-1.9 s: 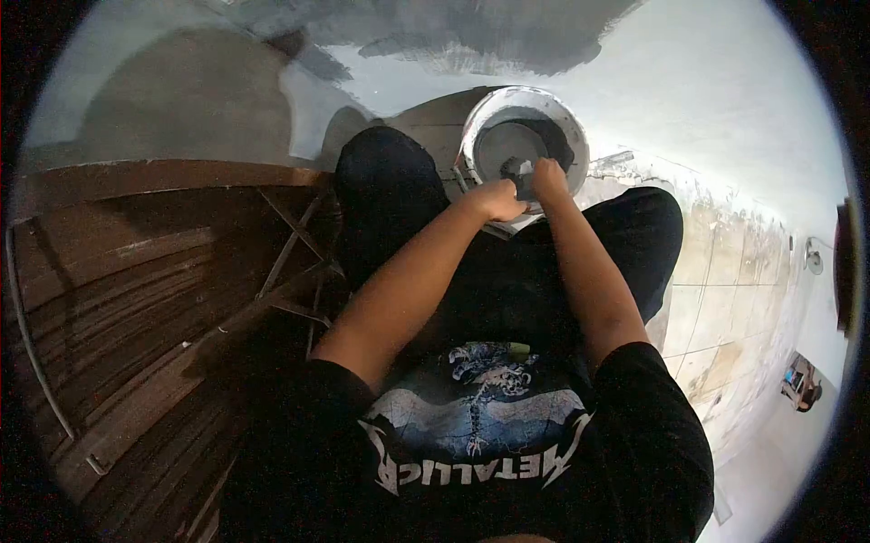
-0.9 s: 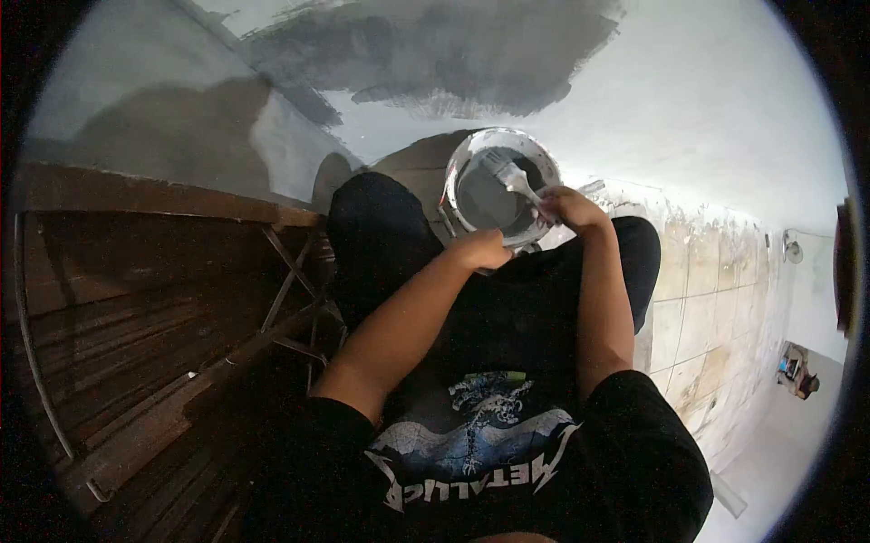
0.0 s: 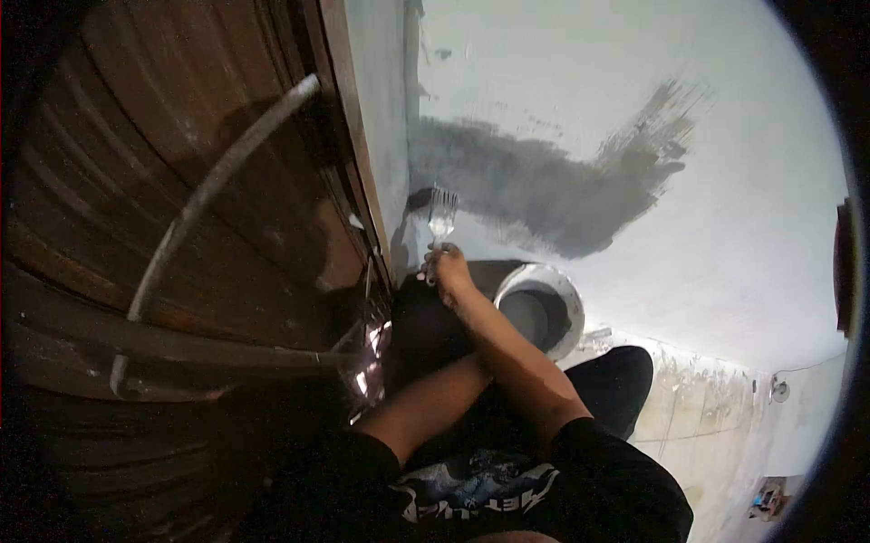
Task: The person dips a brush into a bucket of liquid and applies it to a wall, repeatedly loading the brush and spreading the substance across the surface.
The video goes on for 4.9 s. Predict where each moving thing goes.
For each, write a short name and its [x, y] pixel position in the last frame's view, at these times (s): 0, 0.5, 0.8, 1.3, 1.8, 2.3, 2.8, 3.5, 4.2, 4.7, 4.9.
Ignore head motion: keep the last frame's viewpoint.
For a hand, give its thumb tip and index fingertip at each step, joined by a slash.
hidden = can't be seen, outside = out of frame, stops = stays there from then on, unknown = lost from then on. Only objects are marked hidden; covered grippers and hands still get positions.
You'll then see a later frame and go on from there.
wide paintbrush with white handle: [440, 225] [433, 239] [440, 215] [438, 216] [432, 219] [431, 215] [430, 211] [445, 211] [450, 202] [435, 213] [429, 218]
left hand: [524, 358]/[518, 351] [531, 343]/[525, 352] [532, 352]/[523, 352] [538, 352]/[529, 348] [544, 339]/[534, 345] [540, 345]/[532, 341] [548, 335]/[538, 331] [542, 338]/[534, 335] [539, 349]/[532, 343] stops
right hand: [432, 248]/[429, 246] [427, 249]/[425, 251] [431, 233]/[432, 229] [426, 239]/[427, 236] [422, 231]/[421, 232] [426, 232]/[425, 230] [426, 226]/[426, 227] [438, 233]/[439, 230] [449, 223]/[448, 224] [431, 232]/[427, 233] [427, 233]/[424, 233]

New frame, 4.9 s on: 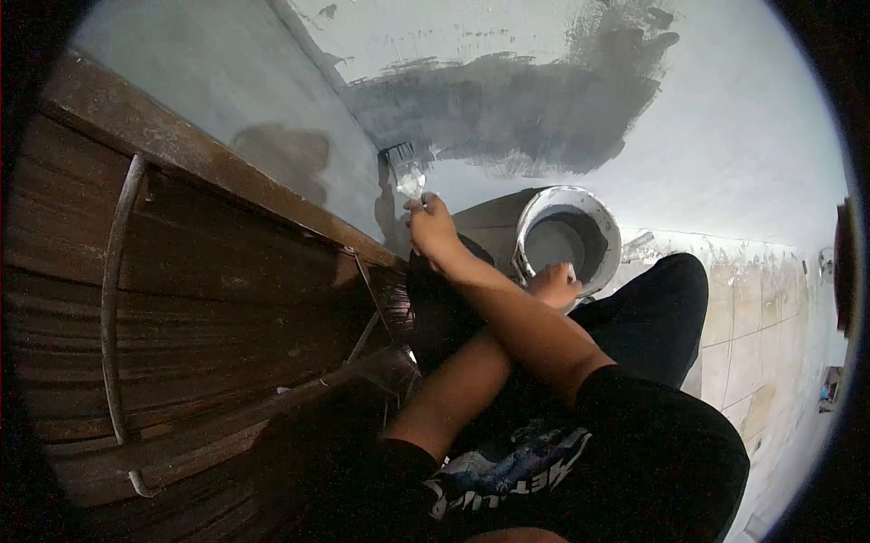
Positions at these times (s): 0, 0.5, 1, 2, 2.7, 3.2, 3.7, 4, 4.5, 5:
wide paintbrush with white handle: [409, 182] [407, 170] [409, 171] [439, 153] [383, 188] [388, 200] [384, 198] [393, 188] [387, 207] [380, 178]
right hand: [412, 200]/[410, 200] [409, 189]/[410, 189] [414, 194]/[409, 198] [443, 180]/[439, 188] [402, 204]/[400, 206] [414, 210]/[425, 210] [423, 220]/[396, 195] [435, 210]/[414, 187] [422, 216]/[406, 205] [407, 188]/[410, 175]

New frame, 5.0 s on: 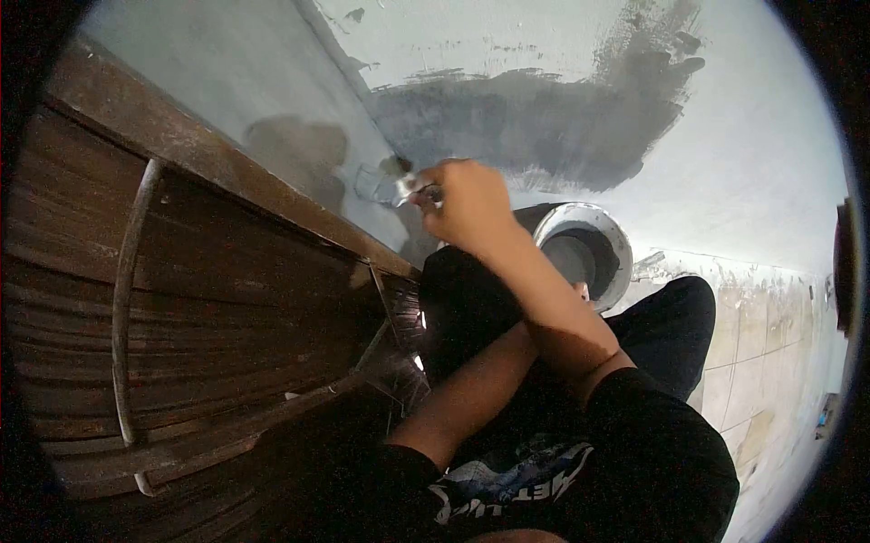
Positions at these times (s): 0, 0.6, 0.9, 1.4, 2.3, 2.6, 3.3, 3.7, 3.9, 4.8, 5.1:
wide paintbrush with white handle: [400, 189] [396, 198] [449, 197] [448, 176] [601, 247] [583, 261] [582, 268] [580, 271] [582, 269] [583, 267] [606, 258]
small paint-stained hand tool: [583, 292] [586, 292] [582, 291] [583, 294] [583, 300] [586, 303] [585, 316] [584, 316] [583, 318] hidden hidden
left hand: [590, 304]/[579, 292] [594, 302]/[584, 299] [591, 303]/[578, 299] [587, 303]/[575, 298] [586, 309]/[577, 304] [595, 313]/[582, 304] [586, 327]/[577, 311] [586, 325]/[576, 311] [582, 326]/[572, 312] [569, 319]/[559, 305] [573, 314]/[565, 301]
right hand: [427, 202]/[430, 188] [413, 208]/[420, 198] [466, 203]/[488, 212] [431, 217]/[445, 226] [616, 260]/[624, 255] [597, 271]/[600, 266] [585, 266]/[593, 265] [586, 269]/[591, 268] [587, 269]/[593, 268] [591, 261]/[596, 256] [614, 251]/[619, 248]

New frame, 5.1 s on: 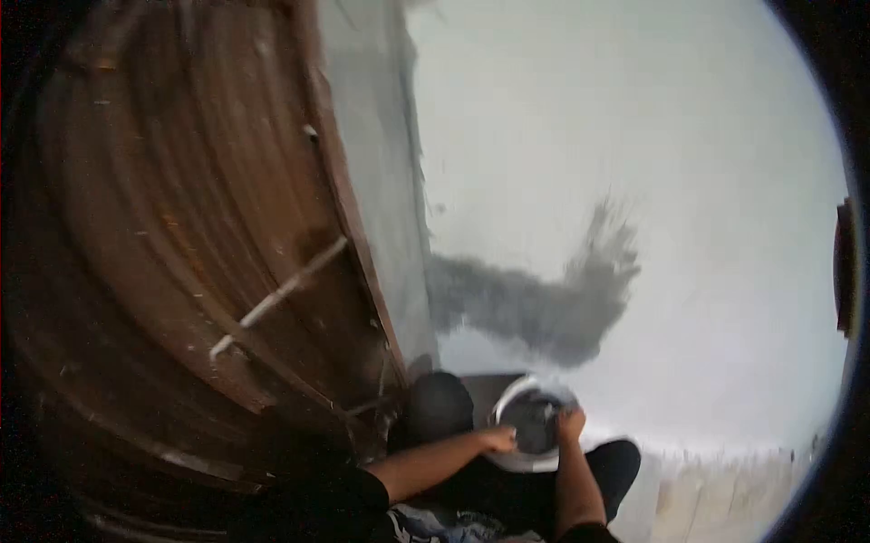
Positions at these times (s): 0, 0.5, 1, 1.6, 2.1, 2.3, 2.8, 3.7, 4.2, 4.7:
wide paintbrush with white handle: [555, 413] [534, 428] [560, 421] [543, 406] [522, 406] [528, 398] [458, 345] [459, 357] [457, 339] [459, 331]
small paint-stained hand tool: hidden hidden hidden hidden hidden [429, 351] [411, 336] stops
left hand: [513, 447]/[511, 438] [523, 431]/[513, 433] [517, 434]/[507, 440] [486, 408]/[481, 410] [447, 364]/[447, 373] [442, 349]/[440, 354] [424, 333]/[425, 336] stops
right hand: [561, 408]/[568, 408] [534, 428]/[536, 421] [533, 435]/[531, 429] [542, 401]/[528, 412] [524, 418]/[520, 418] [525, 411]/[521, 420] [455, 356]/[452, 369] [453, 373]/[451, 374] [454, 356]/[450, 358] [456, 346]/[452, 349]

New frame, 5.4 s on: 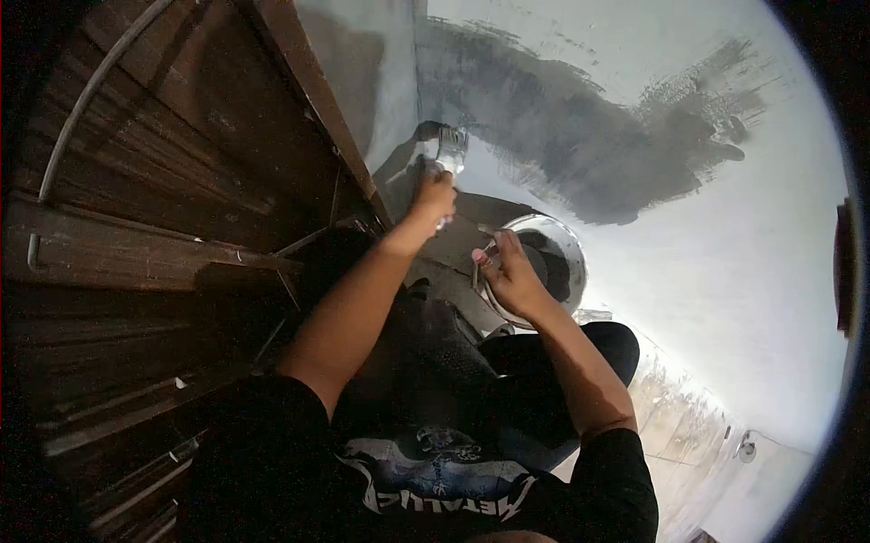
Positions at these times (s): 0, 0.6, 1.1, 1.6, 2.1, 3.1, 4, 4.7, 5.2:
wide paintbrush with white handle: [450, 159] [454, 141] [445, 135] [440, 127] [452, 165] [542, 244] [514, 269] [522, 268] [567, 226]
small paint-stained hand tool: [487, 242] [555, 207] [553, 221] [541, 217] [560, 224] hidden hidden hidden hidden
left hand: [451, 175]/[456, 184] [451, 155]/[450, 160] [443, 150]/[441, 150] [436, 143]/[435, 122] [440, 183]/[439, 173] [495, 252]/[470, 239] [484, 272]/[463, 260] [477, 259]/[463, 250] [496, 273]/[493, 269]
right hand: [482, 254]/[486, 228] [548, 204]/[551, 198] [547, 221]/[553, 212] [547, 216]/[545, 218] [558, 223]/[555, 226] [554, 273]/[560, 255] [522, 265]/[532, 257] [538, 258]/[547, 252] [619, 247]/[607, 248]

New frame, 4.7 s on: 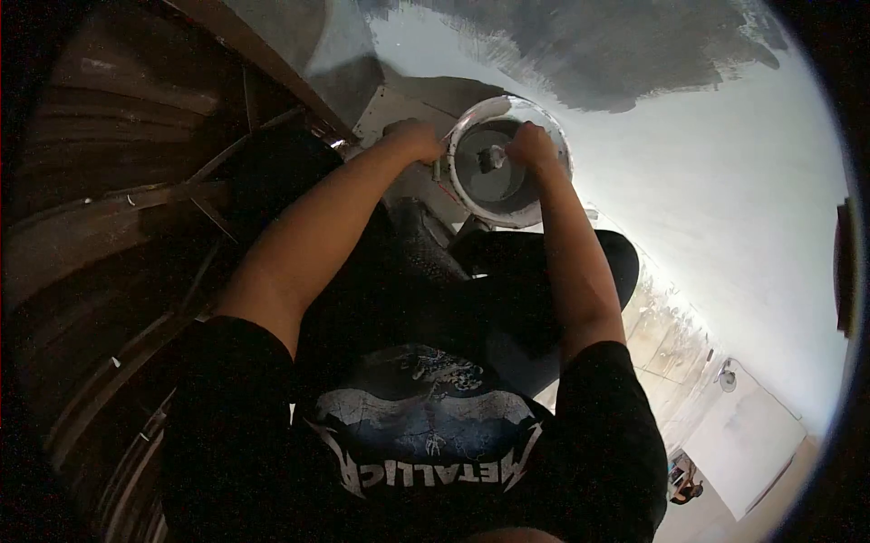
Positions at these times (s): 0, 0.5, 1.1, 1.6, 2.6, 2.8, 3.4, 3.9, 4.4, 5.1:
wide paintbrush with white handle: [495, 157] [549, 105] [407, 56] [383, 15] [375, 24] [382, 19] outside [423, 13] [431, 16] [490, 89]
small paint-stained hand tool: hidden hidden [450, 122] [485, 119] [500, 116] [499, 114] [508, 121] [513, 124] [509, 124] [465, 154]
left hand: [439, 148]/[422, 140] [462, 163]/[458, 159] [433, 72]/[430, 73] [377, 32]/[369, 37] [370, 41]/[357, 39] [380, 48]/[369, 43] [405, 3]/[392, 6] [421, 28]/[409, 29] [432, 27]/[415, 29] [483, 118]/[488, 120]
right hand: [514, 147]/[525, 140] [616, 137]/[601, 136] [456, 121]/[448, 133] [476, 113]/[480, 123] [491, 110]/[504, 107] [491, 114]/[508, 101] [499, 116]/[513, 101] [506, 127]/[524, 99] [503, 127]/[520, 107] [475, 138]/[460, 134]

